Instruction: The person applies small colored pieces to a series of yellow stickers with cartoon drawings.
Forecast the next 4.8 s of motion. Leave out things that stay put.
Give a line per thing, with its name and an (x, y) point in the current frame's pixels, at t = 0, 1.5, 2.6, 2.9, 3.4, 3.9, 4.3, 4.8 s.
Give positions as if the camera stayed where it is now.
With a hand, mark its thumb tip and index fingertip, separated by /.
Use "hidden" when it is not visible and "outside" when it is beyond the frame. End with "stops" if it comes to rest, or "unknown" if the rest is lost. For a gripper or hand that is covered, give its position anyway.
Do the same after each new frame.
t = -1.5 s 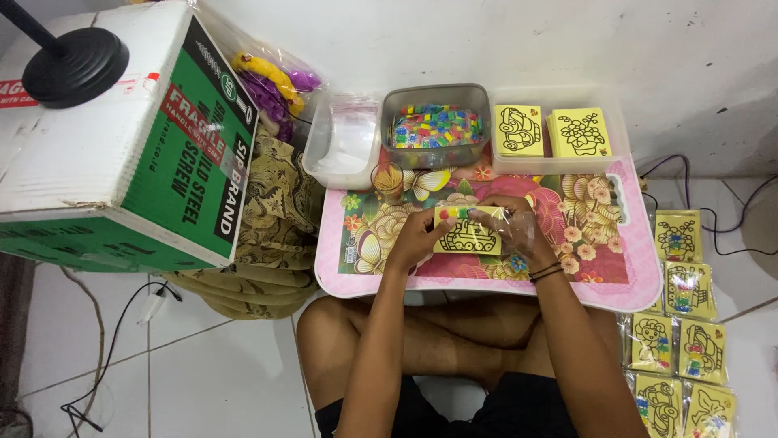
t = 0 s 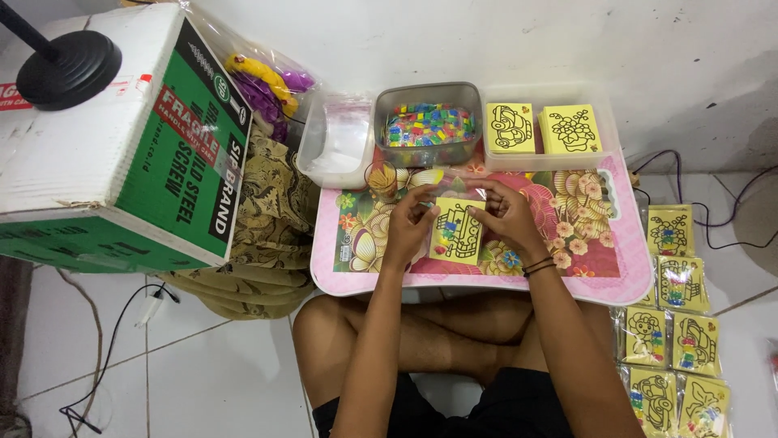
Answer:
yellow ship card in clear sleeve with colored pieces: (457, 230) (463, 225) (459, 219) (460, 218) (460, 218) (459, 219) (460, 214) (462, 210)
left hand: (436, 207)/(435, 186) (432, 204)/(435, 209) (435, 205)/(431, 203) (436, 205)/(431, 204) (430, 205)/(431, 205) (431, 201)/(433, 203) stops
right hand: (470, 213)/(472, 182) (479, 199)/(482, 203) (482, 196)/(481, 200) (481, 193)/(482, 198) (482, 193)/(481, 198) (475, 202)/(480, 204) (478, 194)/(480, 204) (474, 205)/(483, 203)

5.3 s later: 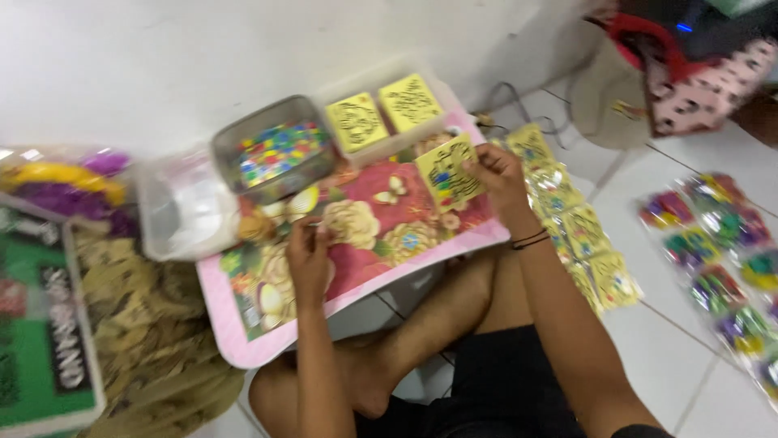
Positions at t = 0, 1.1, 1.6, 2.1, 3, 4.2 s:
yellow ship card in clear sleeve with colored pieces: (451, 173) (546, 163) (521, 149) (529, 146) stops
left hand: (322, 228)/(322, 219) (330, 222)/(330, 222) (325, 222)/(326, 221) (329, 219)/(331, 218) (313, 225)/(314, 220) (348, 223)/(343, 219)
right hand: (461, 163)/(465, 163) (570, 163)/(569, 148) (540, 147)/(545, 129) (551, 127)/(558, 109) (269, 176)/(232, 159) (202, 214)/(185, 210)

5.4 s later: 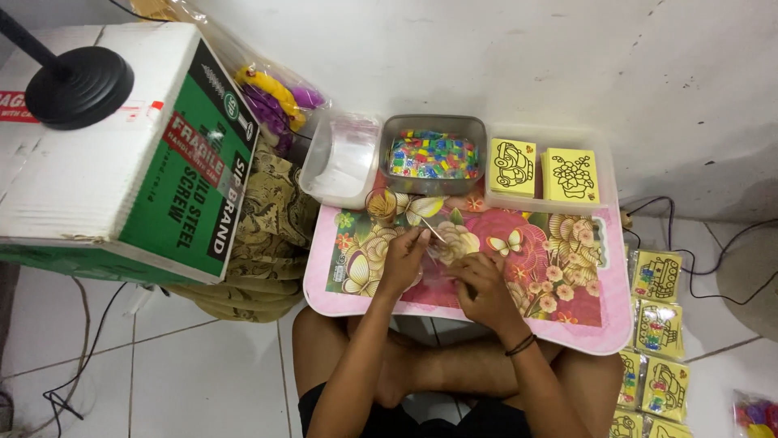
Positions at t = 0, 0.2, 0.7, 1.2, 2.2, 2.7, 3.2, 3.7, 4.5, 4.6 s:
clear plastic sleeve: (440, 258) (449, 246) (454, 226) (453, 227) (457, 228) (454, 237) stops
yellow car drawing card: (513, 165) (513, 165) (513, 165) (513, 165) (513, 165) (513, 165) (513, 165) (516, 162) (525, 176) (524, 178)
left hand: (430, 230)/(441, 237) (440, 232)/(448, 239) (451, 215)/(456, 219) (449, 222)/(449, 221) (448, 225)/(447, 231) (450, 228)/(444, 230) (448, 226)/(444, 229) (446, 225)/(443, 230) (446, 230)/(442, 231) (448, 232)/(443, 234)
right hand: (456, 281)/(444, 277) (465, 243)/(468, 224) (469, 217)/(465, 208) (473, 215)/(470, 213) (480, 205)/(476, 210) (489, 210)/(497, 189) (494, 191)/(502, 194) (501, 195)/(504, 186) (531, 211)/(529, 188) (526, 213)/(529, 191)

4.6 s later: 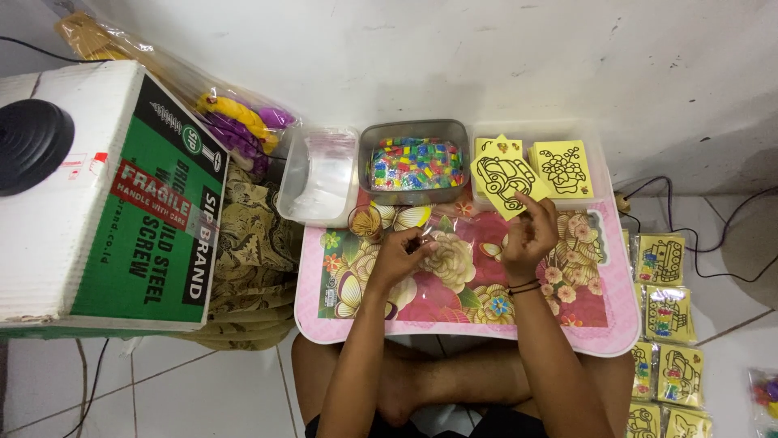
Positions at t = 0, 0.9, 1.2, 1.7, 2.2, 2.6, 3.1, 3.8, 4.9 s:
clear plastic sleeve: (438, 252) (447, 259) (447, 262) (449, 258) (437, 247) (450, 220) (444, 217) (440, 216) (464, 220)
yellow car drawing card: (511, 179) (488, 222) (483, 227) (462, 240) (462, 235) (458, 212) (454, 214) (448, 215) (437, 219)
left hand: (436, 246)/(431, 248) (439, 256)/(436, 257) (441, 254)/(440, 259) (442, 249)/(436, 257) (406, 227)/(436, 232) (430, 232)/(428, 219) (429, 231)/(427, 228) (428, 227)/(423, 230) (427, 229)/(425, 222)
right hand: (515, 219)/(515, 196) (521, 210)/(523, 197) (510, 209)/(511, 195) (488, 216)/(477, 208) (484, 215)/(487, 204) (492, 209)/(492, 194) (480, 210)/(486, 209) (479, 207)/(481, 213) (473, 219)/(473, 218)

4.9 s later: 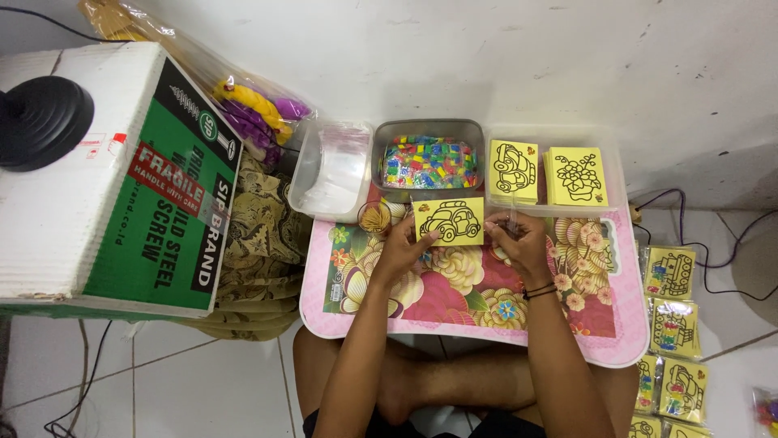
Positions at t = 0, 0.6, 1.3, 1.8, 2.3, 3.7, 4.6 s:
left hand: (438, 231)/(436, 224) (438, 231)/(436, 229) (433, 234)/(432, 233) (426, 242)/(424, 229) (435, 243)/(430, 236) (430, 230)/(428, 228) (431, 230)/(429, 227)
right hand: (486, 224)/(486, 222) (483, 221)/(482, 221) (492, 230)/(486, 227) (384, 234)/(384, 231) (400, 213)/(393, 214) (500, 241)/(500, 236) (498, 225)/(464, 231)

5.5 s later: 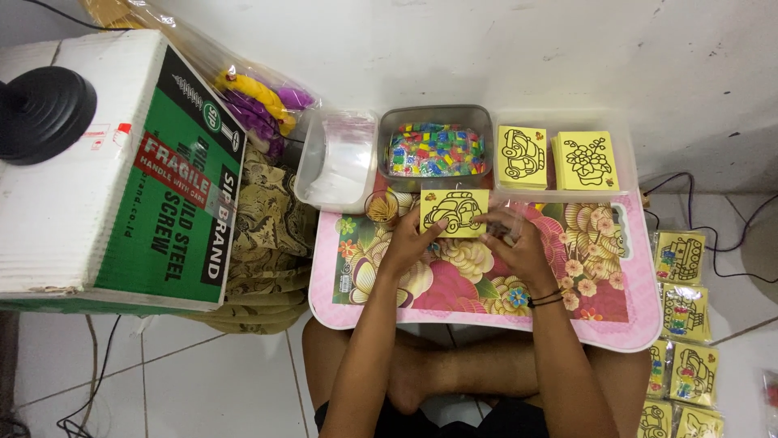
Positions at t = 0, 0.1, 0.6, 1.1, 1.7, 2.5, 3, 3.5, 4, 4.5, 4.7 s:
clear plastic sleeve: (479, 217) (480, 217) (480, 214) (480, 216) (478, 218) (481, 216) (484, 216) (484, 220) (480, 225) (475, 239) (473, 244)
yellow car drawing card: (453, 213) (455, 215) (454, 211) (452, 214) (453, 215) (456, 213) (453, 213) (457, 217) (459, 225) (460, 238) (458, 242)
small packet of colored pieces: hidden hidden hidden hidden hidden (439, 148) (557, 209) (505, 215) (479, 210) (467, 229) (464, 231)
left hand: (445, 219)/(444, 215) (447, 221)/(445, 218) (447, 219)/(443, 218) (438, 218)/(443, 213) (437, 218)/(439, 218) (439, 216)/(442, 217) (438, 215)/(440, 217) (447, 215)/(445, 220) (450, 231)/(450, 227) (456, 243)/(459, 236) (456, 237)/(458, 237)
right hand: (479, 241)/(474, 220) (482, 236)/(475, 220) (497, 221)/(488, 223) (495, 214)/(490, 218) (475, 144)/(465, 146) (438, 154)/(439, 152) (561, 212)/(571, 191) (522, 223)/(525, 211) (490, 223)/(503, 217) (473, 235)/(491, 197) (470, 243)/(474, 230)

